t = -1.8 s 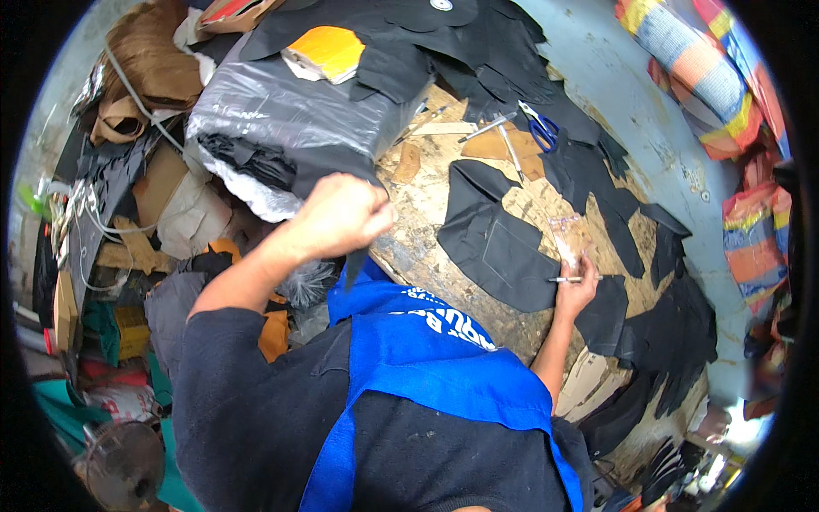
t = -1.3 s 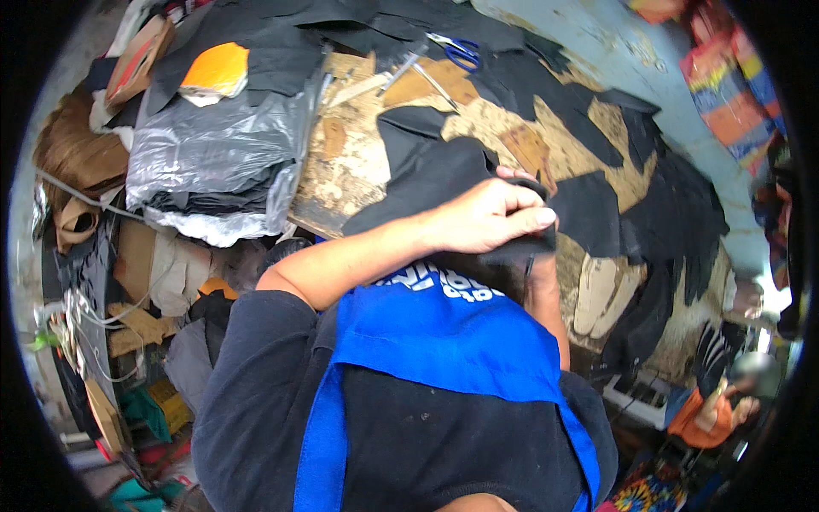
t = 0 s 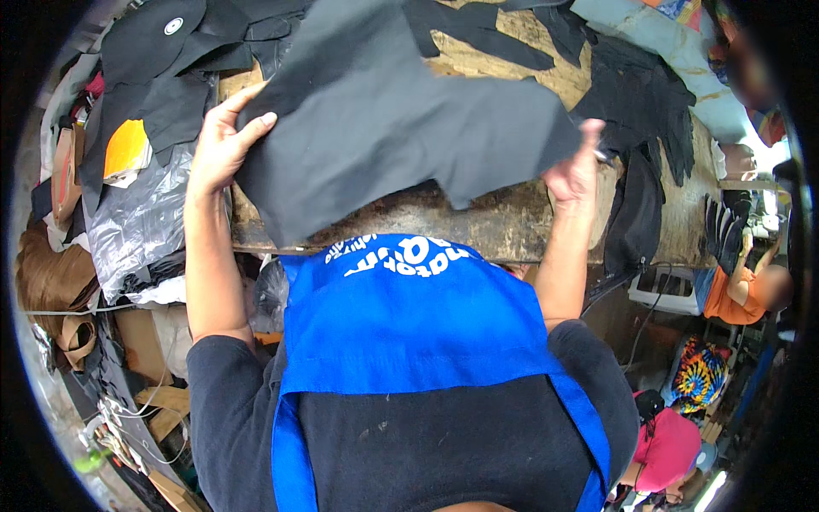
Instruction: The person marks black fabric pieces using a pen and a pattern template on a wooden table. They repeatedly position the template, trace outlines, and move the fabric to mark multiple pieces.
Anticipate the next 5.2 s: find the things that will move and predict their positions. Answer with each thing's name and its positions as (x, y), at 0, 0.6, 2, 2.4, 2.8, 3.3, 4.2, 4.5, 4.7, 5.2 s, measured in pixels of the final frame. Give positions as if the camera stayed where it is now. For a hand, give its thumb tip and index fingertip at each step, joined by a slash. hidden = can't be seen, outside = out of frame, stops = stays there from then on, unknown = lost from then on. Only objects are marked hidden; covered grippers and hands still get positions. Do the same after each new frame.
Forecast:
large black fabric piece: (384, 128) (275, 194) (356, 147) stops
tan pattern template: (443, 88) (443, 88) (425, 184) (431, 183) (418, 174) (405, 193) (403, 199) (405, 191) (422, 180) (430, 179)
marking pen: (600, 156) (421, 212) (484, 180) (550, 160) (432, 181) (421, 156) (424, 164) (436, 155) (475, 148) (509, 187)
left hand: (272, 118)/(272, 87) (164, 212)/(161, 188) (469, 270)/(462, 232) (470, 262)/(457, 226) (469, 265)/(449, 239) (469, 262)/(454, 215) (468, 261)/(449, 223) (469, 252)/(450, 208) (472, 243)/(447, 201) (468, 223)/(448, 202)
right hand: (586, 121)/(547, 101) (397, 218)/(397, 201) (461, 185)/(457, 166) (525, 135)/(504, 136) (402, 200)/(402, 196) (397, 165)/(402, 167) (397, 176)/(400, 174) (411, 160)/(415, 159) (444, 150)/(447, 151) (481, 180)/(484, 182)

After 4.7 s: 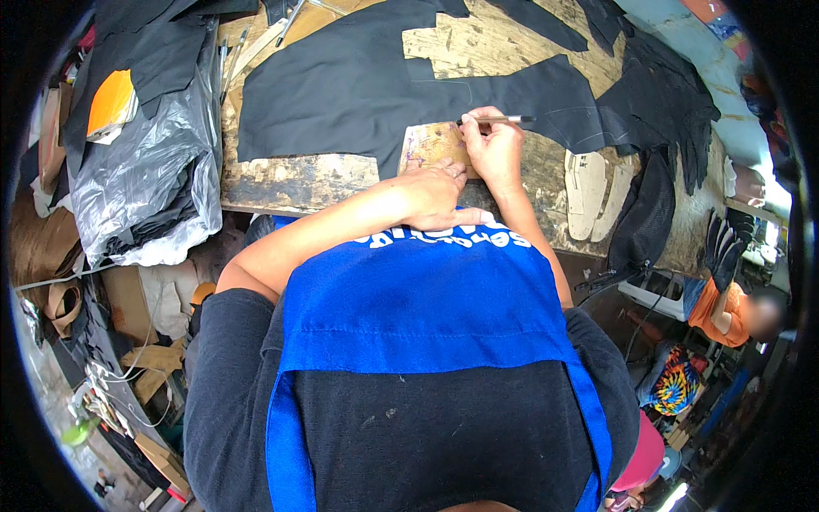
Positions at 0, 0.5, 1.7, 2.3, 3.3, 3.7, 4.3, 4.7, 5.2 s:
tan pattern template: (434, 145) (443, 145) (442, 163) (419, 158) (435, 144) (443, 148) (301, 108) (272, 100) (272, 102)
marking pen: (496, 119) (527, 166) (522, 174) (438, 115) (500, 146) (526, 171) (481, 130) stops
left hand: (482, 220)/(459, 171) (480, 198)/(459, 172) (487, 140)/(468, 147) (482, 224)/(465, 173) (477, 222)/(464, 170) (474, 219)/(462, 172) (313, 135)/(268, 125) (280, 123)/(239, 113) (277, 125)/(236, 105)
right hand: (463, 116)/(465, 118) (498, 154)/(500, 156) (497, 170)/(496, 169) (411, 135)/(415, 133) (476, 138)/(478, 137) (502, 161)/(504, 161) (447, 122)/(449, 123) stops

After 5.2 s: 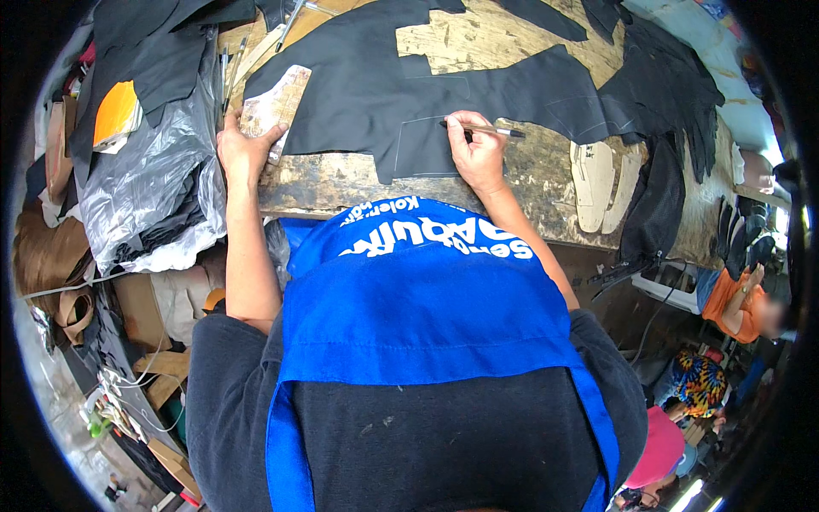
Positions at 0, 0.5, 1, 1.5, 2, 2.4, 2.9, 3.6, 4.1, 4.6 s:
large black fabric piece: (367, 97) (369, 94) (459, 106) (461, 106) (468, 97) stops
tan pattern template: (275, 106) (258, 92) (345, 106) (329, 108) (389, 117) (386, 111) (378, 109) (376, 115) (374, 120) (394, 103)
marking pen: (485, 129) (487, 154) (576, 153) (591, 163) (428, 136) (426, 129) (415, 83) (368, 86) (370, 75) (414, 29)
left hand: (281, 129)/(240, 111) (264, 112)/(255, 105) (351, 123)/(341, 109) (333, 127)/(323, 115) (358, 128)/(347, 106) (361, 126)/(348, 97) (408, 157)/(404, 147) (412, 167)/(406, 158) (410, 157)/(403, 139) (398, 136)/(392, 95)
right hand: (452, 120)/(454, 122) (476, 133)/(486, 129) (556, 145)/(570, 135) (574, 152)/(589, 141) (403, 145)/(405, 117) (399, 139)/(400, 110) (387, 105)/(384, 108) (353, 118)/(361, 116) (354, 93)/(366, 93) (389, 49)/(396, 49)

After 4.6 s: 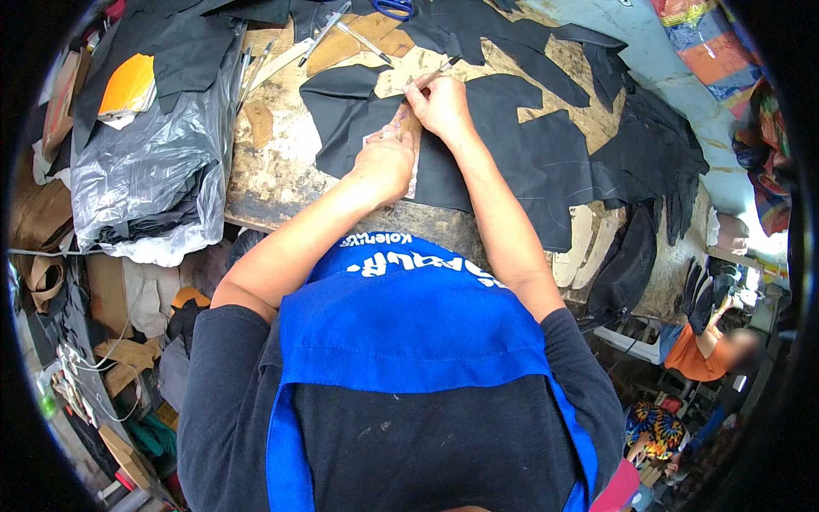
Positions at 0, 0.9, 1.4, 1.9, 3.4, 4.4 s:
marking pen: (434, 73) (424, 198) (440, 193) (446, 216) (426, 180) (458, 137)
left hand: (398, 174)/(400, 133) (392, 163)/(410, 120) (393, 165)/(407, 118) (422, 156)/(399, 117) (369, 165)/(381, 149) (396, 177)/(414, 149)
right hand: (407, 87)/(412, 89) (390, 204)/(394, 199) (419, 193)/(422, 191) (413, 190)/(424, 168) (400, 182)/(402, 153) (427, 136)/(424, 126)

